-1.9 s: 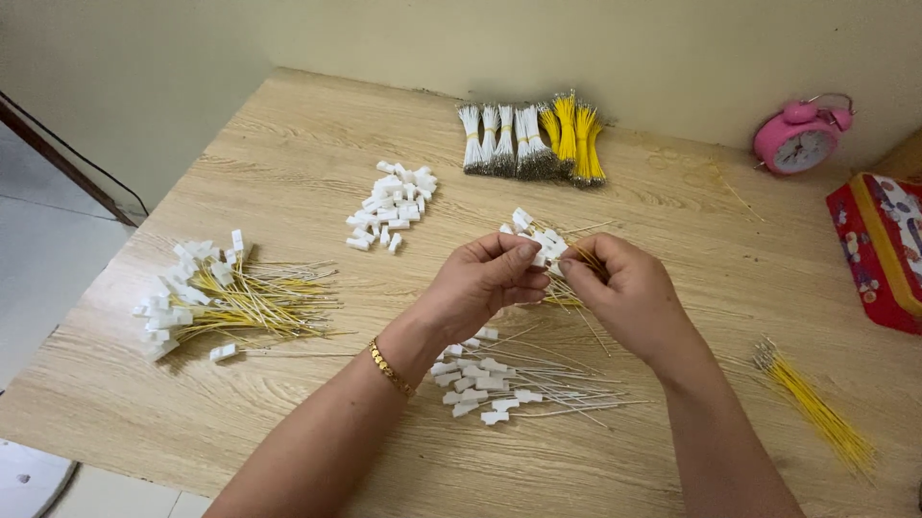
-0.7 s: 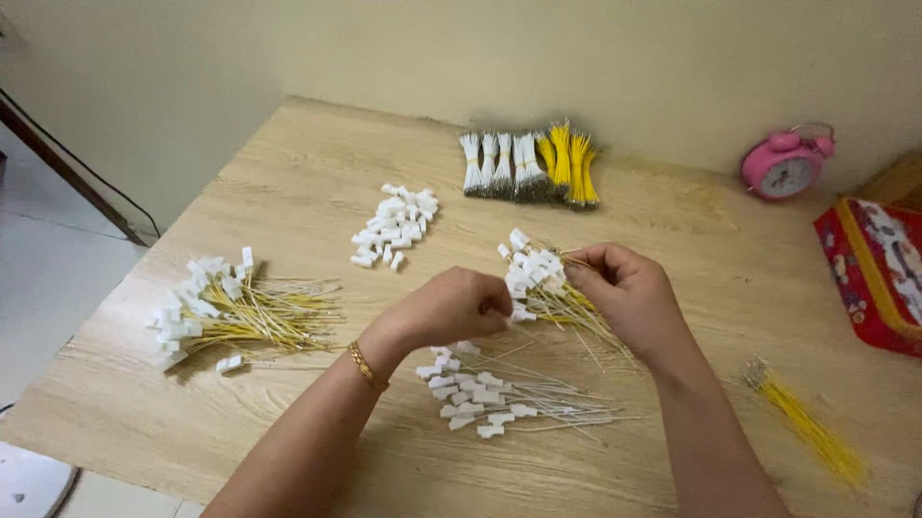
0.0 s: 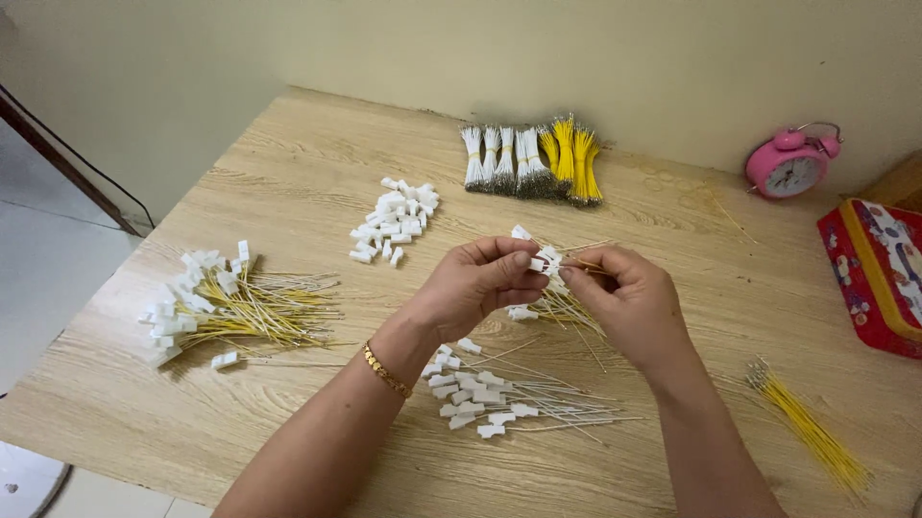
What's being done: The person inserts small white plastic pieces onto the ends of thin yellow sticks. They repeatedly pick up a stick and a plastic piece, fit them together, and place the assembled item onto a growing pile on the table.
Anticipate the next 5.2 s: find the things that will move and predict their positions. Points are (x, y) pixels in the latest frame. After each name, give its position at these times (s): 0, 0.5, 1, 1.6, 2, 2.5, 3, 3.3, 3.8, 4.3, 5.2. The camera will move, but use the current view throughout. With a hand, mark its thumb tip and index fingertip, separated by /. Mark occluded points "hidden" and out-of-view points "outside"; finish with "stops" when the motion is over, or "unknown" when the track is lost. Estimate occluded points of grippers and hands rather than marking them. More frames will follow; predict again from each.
bunch of yellow wires: (804, 422) (804, 422) (804, 422) (804, 422) (804, 422) (804, 422) (804, 422) (804, 422) (804, 422) (799, 389) (853, 328)
white plastic connector with wire: hidden hidden hidden (490, 294) (539, 267) (531, 267) (538, 272) (536, 269) (556, 265) hidden hidden
left hand: (522, 257)/(532, 249) (520, 256)/(528, 255) (537, 273)/(528, 236) (495, 308)/(496, 295) (526, 268)/(536, 249) (524, 269)/(534, 247) (527, 272)/(537, 252) (528, 268)/(538, 249) (544, 267)/(551, 248) (545, 276)/(560, 259) (451, 352)/(454, 345)
right hand: (567, 280)/(565, 269) (566, 281)/(558, 275) (563, 283)/(559, 282) (572, 266)/(564, 264) (564, 281)/(560, 271) (566, 283)/(563, 274) (566, 284)/(560, 281) (569, 284)/(563, 283) (572, 273)/(572, 270) (803, 401)/(812, 389) (860, 340)/(875, 345)

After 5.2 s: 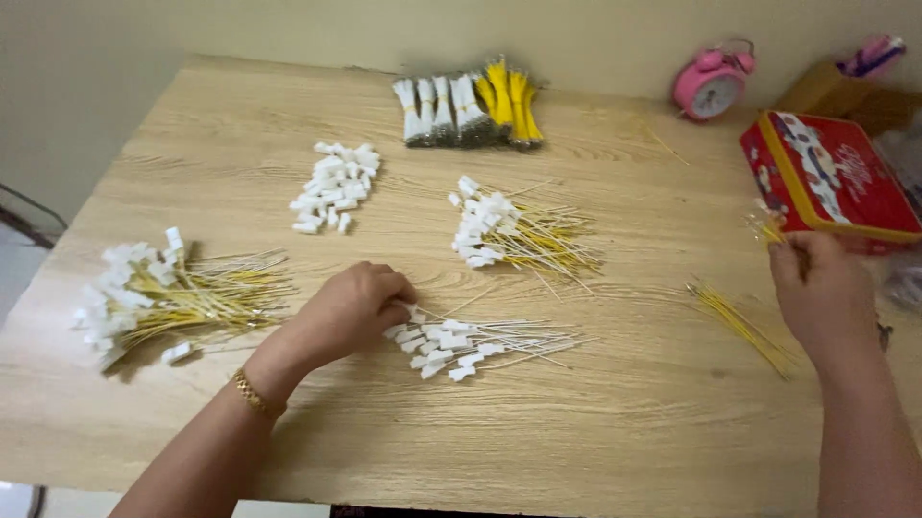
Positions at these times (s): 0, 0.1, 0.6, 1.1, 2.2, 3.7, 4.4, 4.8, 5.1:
bunch of yellow wires: (775, 237) (783, 223) (580, 192) (543, 196) (533, 209) (592, 175) (525, 212) (532, 217) (527, 223)
white plastic connector with wire: (413, 311) (412, 309) (469, 214) (486, 218) (495, 216) hidden hidden hidden hidden
white plastic connector with wire: hidden hidden hidden hidden hidden (442, 325) (467, 212) (489, 211) (488, 220)
left hand: (405, 315)/(408, 308) (407, 321)/(411, 309) (474, 236)/(482, 199) (481, 205)/(486, 195) (478, 211)/(490, 201) (447, 327)/(449, 309) (478, 229)/(478, 203) (473, 204)/(483, 193) (474, 216)/(483, 204)
right hand: (783, 249)/(796, 251) (791, 239)/(785, 243) (576, 207)/(568, 206) (534, 212)/(531, 215) (533, 220)/(526, 233) (590, 180)/(596, 182) (519, 222)/(517, 229) (525, 233)/(523, 234) (528, 248)/(527, 251)

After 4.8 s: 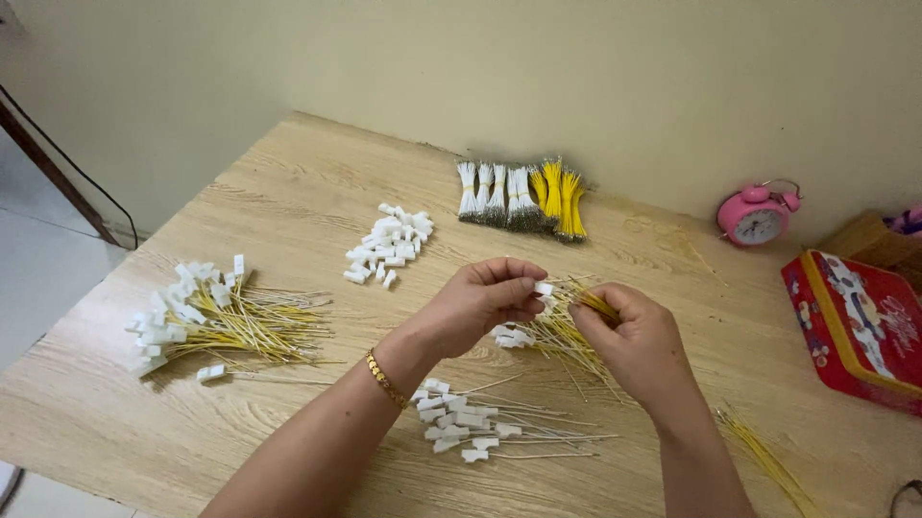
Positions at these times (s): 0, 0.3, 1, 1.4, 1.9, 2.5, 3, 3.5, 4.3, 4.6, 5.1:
bunch of yellow wires: (595, 304) (588, 309) (585, 302) (572, 302) (585, 289) (614, 274) (583, 293) (592, 307) (599, 305) (591, 298) (583, 301)
white plastic connector with wire: (543, 289) (542, 298) (546, 303) (545, 303) (517, 288) hidden hidden hidden hidden hidden hidden
white plastic connector with wire: hidden hidden hidden hidden hidden (450, 388) (499, 306) (556, 306) (546, 302) (548, 303) (554, 305)
left hand: (530, 281)/(540, 272) (529, 291)/(538, 282) (530, 293)/(543, 286) (530, 295)/(539, 289) (523, 305)/(529, 277) (445, 386)/(447, 385) (491, 317)/(496, 302) (549, 309)/(550, 299) (538, 289)/(543, 284) (539, 288)/(544, 288) (545, 295)/(548, 294)
right hand: (575, 316)/(572, 316) (576, 330)/(575, 332) (571, 319)/(568, 320) (562, 317)/(562, 316) (581, 298)/(582, 316) (603, 282)/(600, 281) (574, 301)/(573, 311) (572, 322)/(573, 317) (577, 320)/(577, 314) (580, 319)/(573, 317) (566, 314)/(569, 321)

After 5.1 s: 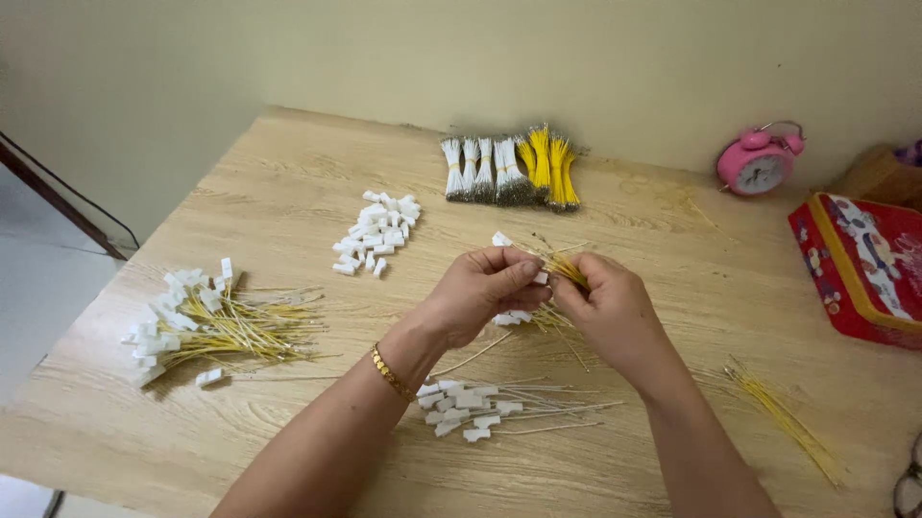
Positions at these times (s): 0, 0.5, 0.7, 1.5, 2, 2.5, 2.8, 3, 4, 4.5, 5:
bunch of yellow wires: (568, 269) (577, 255) (590, 242) (573, 256) (561, 271) (567, 264) (579, 263) (578, 264) (562, 270) (565, 264) (593, 244)
white plastic connector with wire: (421, 377) (425, 375) (430, 376) (447, 286) (530, 273) (528, 271) (523, 269) (523, 269) (526, 274) (533, 272) hidden
left hand: (529, 266)/(534, 266) (419, 395)/(425, 357) (426, 393)/(427, 376) (446, 294)/(449, 286) (526, 278)/(528, 271) (528, 273)/(530, 269) (515, 261)/(525, 259) (511, 260)/(526, 256) (514, 252)/(526, 266) (523, 254)/(528, 259) (441, 394)/(445, 369)
right hand: (551, 284)/(555, 291) (571, 273)/(573, 283) (584, 252)/(587, 256) (554, 272)/(557, 269) (545, 287)/(546, 284) (547, 280)/(545, 278) (559, 278)/(561, 279) (561, 279)/(560, 279) (546, 283)/(547, 281) (558, 280)/(557, 288) (578, 256)/(581, 282)

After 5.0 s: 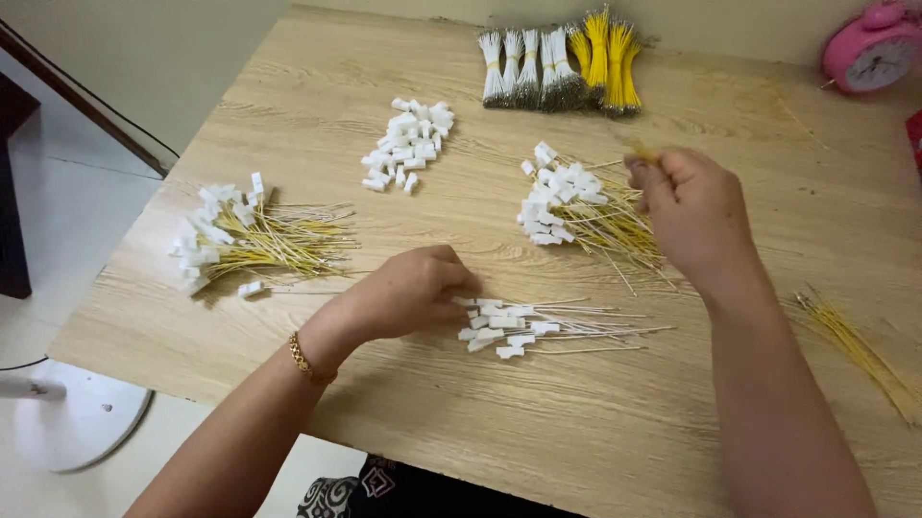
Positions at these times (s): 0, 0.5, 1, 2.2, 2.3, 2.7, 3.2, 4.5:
bunch of yellow wires: (645, 157) (643, 157) (642, 175) (621, 188) (623, 189) (641, 183) (634, 175) (640, 184)
white plastic connector with wire: hidden (492, 310) (489, 279) (579, 192) (580, 192) (569, 185) (570, 185) hidden
left hand: (465, 321)/(470, 296) (496, 326)/(507, 305) (480, 285)/(489, 275) (569, 193)/(572, 185) (570, 191)/(575, 179) (551, 181)/(568, 166) (553, 177)/(566, 164) (491, 274)/(483, 241)
right hand: (626, 172)/(627, 203) (630, 174)/(620, 166) (615, 186)/(608, 186) (599, 208)/(592, 200) (606, 209)/(598, 201) (608, 200)/(606, 195) (614, 198)/(607, 198) (625, 194)/(632, 214)

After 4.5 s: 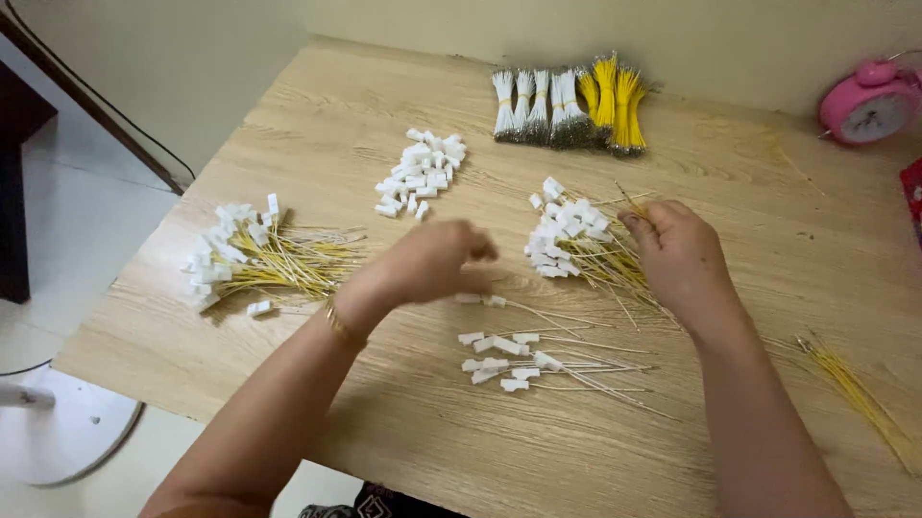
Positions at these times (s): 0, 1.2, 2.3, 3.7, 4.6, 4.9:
bunch of yellow wires: (637, 213) (632, 210) (626, 201) (614, 205) (680, 178) (646, 203)
white plastic connector with wire: (494, 301) (587, 218) (585, 208) (580, 210) hidden hidden
white plastic connector with wire: (468, 298) (468, 298) (468, 298) (468, 298) (468, 298) (514, 294)
left hand: (493, 294)/(486, 263) (577, 206)/(580, 203) (571, 208)/(576, 196) (565, 205)/(573, 196) (536, 242)/(541, 231) (498, 302)/(500, 289)
right hand: (623, 223)/(630, 241) (604, 224)/(602, 216) (612, 212)/(605, 220) (600, 215)/(595, 225) (679, 195)/(681, 190) (631, 202)/(634, 201)

